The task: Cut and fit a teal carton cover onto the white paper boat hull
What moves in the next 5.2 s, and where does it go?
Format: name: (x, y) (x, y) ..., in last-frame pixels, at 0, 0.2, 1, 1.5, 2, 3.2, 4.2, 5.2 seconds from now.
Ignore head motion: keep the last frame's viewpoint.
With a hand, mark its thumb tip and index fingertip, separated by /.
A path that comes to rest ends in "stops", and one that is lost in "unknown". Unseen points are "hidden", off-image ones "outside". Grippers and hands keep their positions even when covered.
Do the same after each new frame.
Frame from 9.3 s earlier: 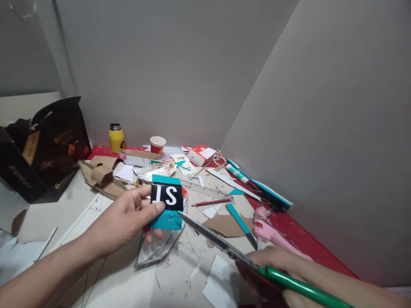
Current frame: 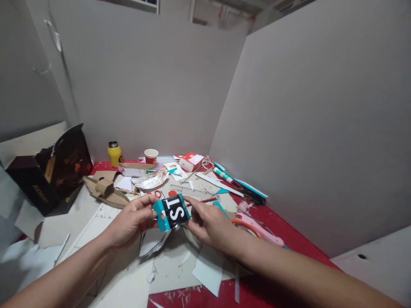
teal and black carton piece marked ST: (172, 211) (176, 192) (164, 227) (172, 226) (173, 227) (174, 228) (174, 231) (176, 231)
white paper boat hull: (156, 237) (156, 237) (172, 245) (178, 242) (179, 241) stops
left hand: (162, 211)/(162, 204) (153, 202)/(154, 194) (143, 233)/(152, 206) (169, 241)/(167, 226) (172, 245)/(165, 226) (171, 247)/(165, 227) (166, 247)/(170, 236) (162, 236)/(166, 241)
right hand: (188, 220)/(180, 196) (190, 203)/(182, 191) (185, 238)/(173, 210) (188, 237)/(177, 208) (189, 237)/(177, 208) (188, 242)/(179, 208) (193, 236)/(178, 209) (192, 240)/(175, 214)

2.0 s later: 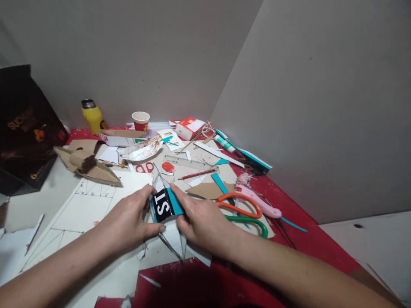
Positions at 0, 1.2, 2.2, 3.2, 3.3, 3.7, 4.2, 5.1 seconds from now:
teal and black carton piece marked ST: (164, 205) (165, 206) (165, 210) (167, 210) (168, 211) (167, 213) (167, 213) (171, 214)
left hand: (163, 225)/(155, 205) (161, 228)/(155, 206) (154, 232)/(160, 218) (151, 217)/(156, 221) (151, 218)/(156, 221) (150, 225)/(155, 222) (154, 227)/(151, 227) (156, 224)/(149, 230)
right hand: (182, 215)/(169, 184) (181, 219)/(172, 184) (186, 213)/(171, 185) (186, 217)/(166, 190) (186, 217)/(166, 190) (185, 216)/(167, 192) (183, 213)/(166, 189) (184, 209)/(186, 210)

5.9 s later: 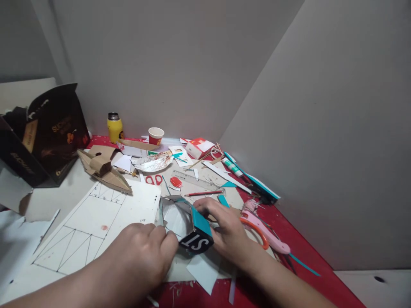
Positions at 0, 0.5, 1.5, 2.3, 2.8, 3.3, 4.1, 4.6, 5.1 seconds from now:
teal and black carton piece marked ST: (197, 234) (181, 229) (188, 224) (179, 228) (179, 225) (178, 222) (179, 222) (178, 224) (177, 207)
scissors with orange and green handles: (251, 231) (251, 231) (251, 231) (251, 231) (251, 231) (251, 231) (251, 231) (251, 231) (230, 233)
white paper boat hull: (180, 222) (179, 225) (180, 218) (183, 236) (183, 233) (181, 227) (179, 226) (184, 233) (186, 235)
left hand: (160, 244)/(167, 256) (160, 236)/(154, 244) (161, 226)/(170, 225) (165, 244)/(167, 246) (168, 238)/(166, 247) (169, 235)/(163, 245) (173, 240)/(171, 242) (174, 234)/(166, 246) (168, 211)/(155, 228)
right hand: (197, 215)/(198, 222) (193, 222)/(187, 218) (202, 221)/(194, 214) (187, 228)/(185, 224) (189, 224)/(182, 220) (199, 249)/(194, 249) (189, 241)/(195, 257) (208, 225)/(202, 225) (232, 238)/(221, 228)

